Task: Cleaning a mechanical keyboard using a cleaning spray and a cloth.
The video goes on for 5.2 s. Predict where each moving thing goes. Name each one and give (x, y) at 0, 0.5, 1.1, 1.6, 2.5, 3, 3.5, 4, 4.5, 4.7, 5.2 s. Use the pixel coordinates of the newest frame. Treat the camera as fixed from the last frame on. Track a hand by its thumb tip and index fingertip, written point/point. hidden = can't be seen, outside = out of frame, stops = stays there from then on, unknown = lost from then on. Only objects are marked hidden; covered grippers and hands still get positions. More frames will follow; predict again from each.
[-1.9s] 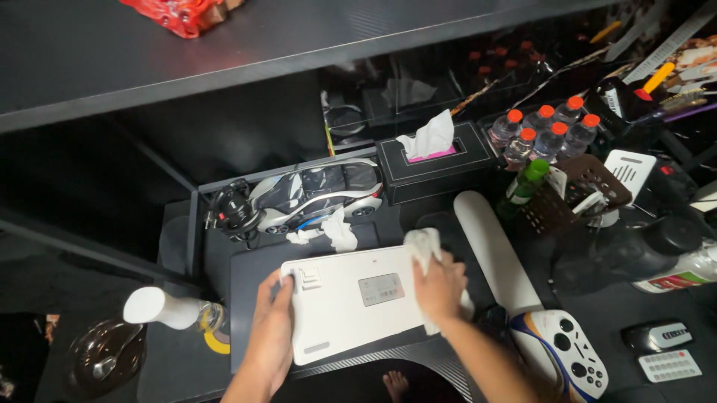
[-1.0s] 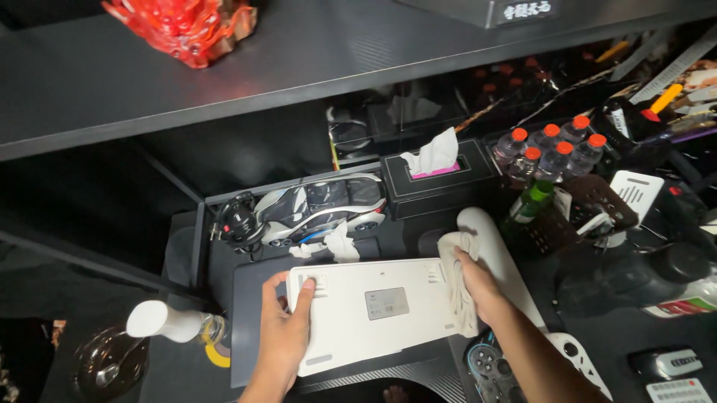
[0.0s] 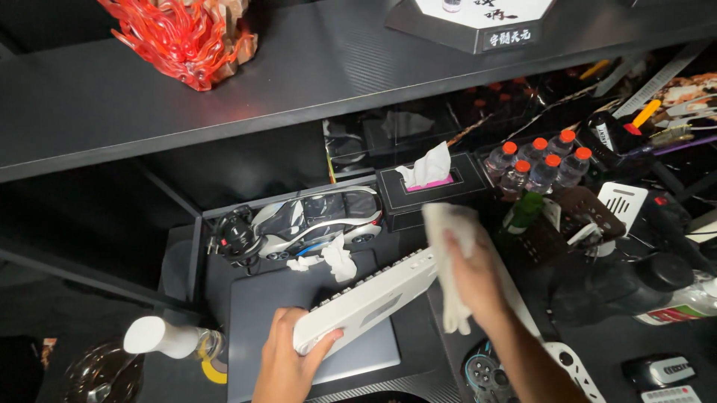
white mechanical keyboard: (367, 299) (378, 308) (390, 316) (388, 318) (399, 308) (400, 314) (401, 316) (401, 311) (398, 312) (402, 307) (384, 312)
white cleaning cloth: (450, 257) (413, 272) (403, 286) (401, 284) (422, 272) (419, 278) (418, 280) (415, 277) (407, 283) (432, 271) (396, 274)
left hand: (339, 333)/(306, 311) (349, 348)/(317, 323) (362, 357)/(332, 326) (361, 360)/(332, 331) (373, 351)/(347, 322) (374, 353)/(348, 324) (376, 350)/(349, 323) (374, 348)/(347, 322) (375, 348)/(348, 320) (375, 345)/(347, 319) (361, 348)/(330, 320)
right hand: (449, 237)/(451, 241) (411, 271)/(425, 270) (416, 304)/(424, 286) (413, 302)/(420, 283) (424, 287)/(434, 270) (422, 291)/(427, 269) (424, 293)/(428, 271) (422, 288)/(427, 266) (416, 293)/(419, 270) (418, 287)/(429, 272) (401, 288)/(419, 279)

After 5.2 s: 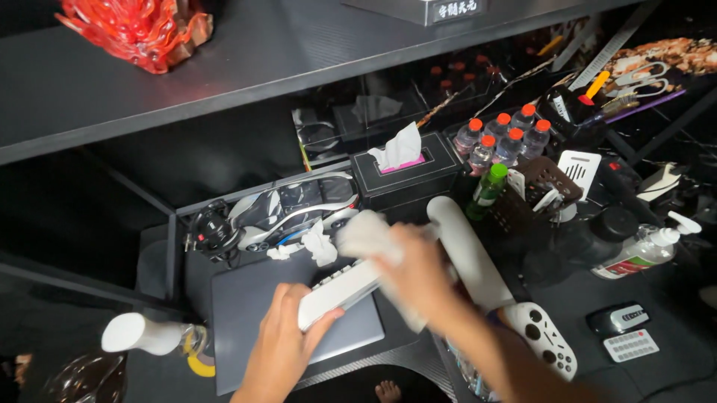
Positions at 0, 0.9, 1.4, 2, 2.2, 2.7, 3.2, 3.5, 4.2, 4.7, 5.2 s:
white mechanical keyboard: (361, 280) (377, 272) (359, 292) (364, 287) (364, 282) (371, 274) (387, 269) (388, 268) (386, 274) (371, 283) (372, 282)
white cleaning cloth: (372, 244) (311, 300) (416, 245) (420, 244) (418, 234) (418, 223) (422, 221) (423, 220) (411, 238) (379, 255) (378, 256)
left hand: (340, 315)/(308, 290) (319, 333)/(295, 305) (319, 338)/(291, 316) (320, 331)/(313, 299) (322, 329)/(317, 290) (333, 327)/(326, 287) (366, 309)/(375, 270) (369, 306)/(377, 270) (357, 317)/(345, 286) (362, 316)/(350, 282) (359, 314)/(349, 281)
right hand: (377, 258)/(394, 248) (331, 318)/(340, 292) (413, 251)/(429, 240) (407, 252)/(431, 226) (404, 236)/(425, 214) (406, 227)/(419, 205) (411, 225)/(428, 204) (412, 225)/(429, 204) (410, 240)/(415, 221) (381, 266)/(385, 238) (378, 263)/(384, 237)

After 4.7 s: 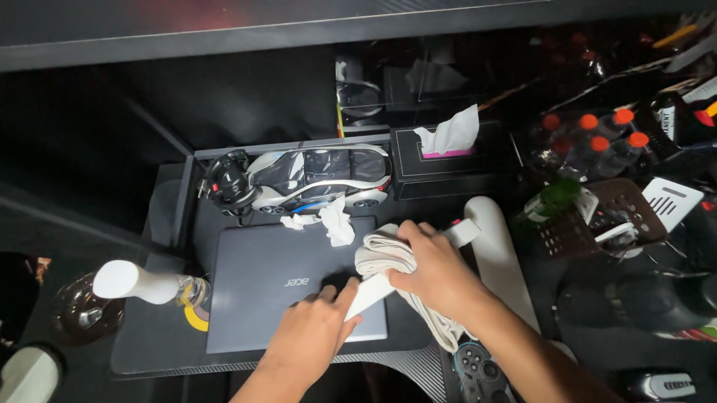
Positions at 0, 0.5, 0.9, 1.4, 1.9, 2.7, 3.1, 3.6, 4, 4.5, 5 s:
white mechanical keyboard: (374, 289) (375, 288) (374, 291) (375, 291) (374, 291) (400, 281) (391, 290) (382, 287) (378, 289) (381, 284) (378, 289)
white cleaning cloth: (390, 260) (388, 260) (386, 262) (385, 261) (382, 264) (436, 248) (411, 261) (397, 255) (388, 257) (404, 247) (395, 258)
right hand: (390, 273)/(401, 241) (386, 269)/(400, 239) (389, 271)/(402, 242) (389, 270)/(402, 241) (388, 273)/(401, 238) (431, 260)/(448, 232) (413, 278)/(426, 245) (396, 278)/(410, 240) (390, 275)/(404, 235) (392, 268)/(410, 234) (391, 275)/(411, 235)

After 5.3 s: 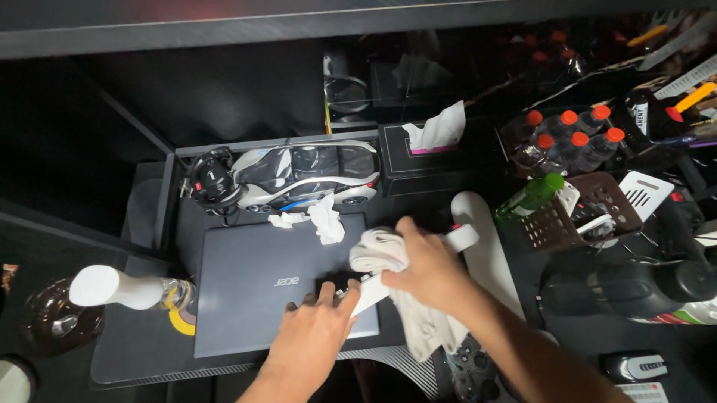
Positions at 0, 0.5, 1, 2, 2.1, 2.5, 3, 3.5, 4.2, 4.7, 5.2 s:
white mechanical keyboard: (373, 289) (374, 287) (375, 287) (393, 282) (393, 287) (392, 291) (390, 287) (391, 274) (405, 297) (407, 298) (412, 303)
white cleaning cloth: (385, 257) (385, 256) (388, 255) (446, 245) (452, 246) (457, 256) (465, 261) (458, 242) (440, 269) (443, 271) (448, 279)
left hand: (353, 324)/(354, 285) (351, 321)/(352, 283) (353, 321)/(354, 282) (351, 333)/(356, 285) (341, 346)/(343, 290) (310, 347)/(334, 299) (308, 334)/(338, 290) (331, 315)/(357, 263) (358, 341)/(389, 284) (358, 341)/(393, 294) (356, 342)/(401, 300)
right hand: (386, 278)/(403, 238) (388, 271)/(404, 234) (387, 272)/(405, 234) (437, 258)/(453, 231) (441, 261)/(461, 225) (447, 269)/(467, 234) (452, 270)/(471, 244) (449, 250)/(472, 237) (429, 289)/(450, 249) (434, 291)/(462, 246) (438, 299)/(463, 261)

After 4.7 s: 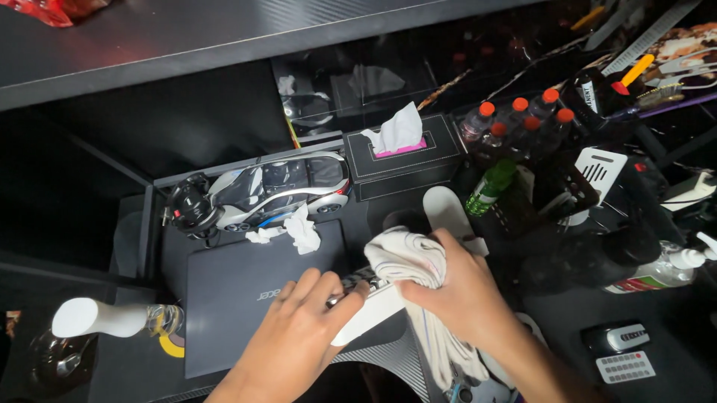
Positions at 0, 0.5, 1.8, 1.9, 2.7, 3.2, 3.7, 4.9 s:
white mechanical keyboard: (376, 297) (381, 301) (374, 307) (374, 305) (390, 291) (380, 265) (365, 267) (369, 232)
white cleaning cloth: (409, 266) (414, 274) (426, 294) (426, 294) (385, 307) (417, 248) (403, 238) (315, 246)
left hand: (335, 343)/(362, 294) (333, 345)/(369, 299) (341, 363)/(387, 314) (344, 361)/(383, 320) (319, 346)/(344, 307) (336, 307)/(334, 269) (333, 286)/(320, 249) (282, 220)/(289, 229)
right hand: (401, 286)/(426, 241) (405, 294)/(428, 255) (409, 304)/(417, 264) (413, 310)/(413, 264) (392, 336)/(410, 283) (429, 254)/(453, 230) (404, 239)/(432, 210) (331, 261)/(345, 240)

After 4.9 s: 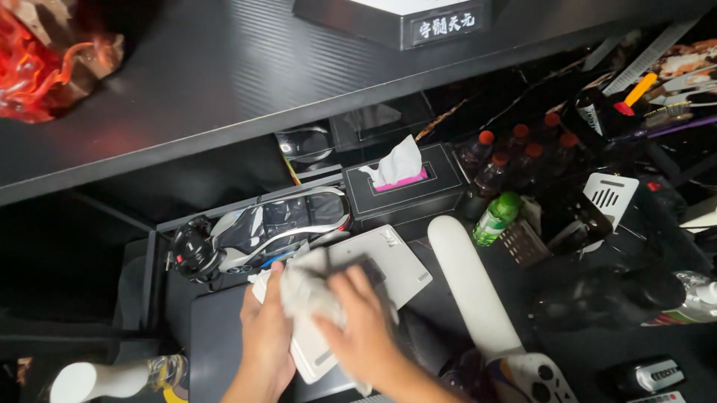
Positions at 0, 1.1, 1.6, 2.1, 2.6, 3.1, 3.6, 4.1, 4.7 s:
white mechanical keyboard: (364, 274) (364, 275) (351, 275) (340, 277) (414, 268) (420, 265) (428, 253) (425, 253) (422, 259)
white cleaning cloth: (311, 291) (313, 296) (319, 286) (392, 288) (510, 239) (442, 178) (498, 170) (509, 162) (460, 159)
left hand: (275, 271)/(285, 275) (255, 271)/(304, 252) (232, 265)/(292, 233) (269, 227)/(309, 223) (375, 238)/(377, 206) (438, 232)/(439, 204) (437, 221)/(431, 206) (433, 219)/(424, 205) (434, 221)/(426, 199)
right hand: (328, 306)/(341, 282) (329, 300)/(342, 275) (330, 284)/(342, 258) (358, 335)/(378, 248) (474, 292)/(470, 232) (450, 204)/(473, 172) (504, 204)/(512, 175) (495, 188)/(503, 162) (463, 181)/(477, 150)

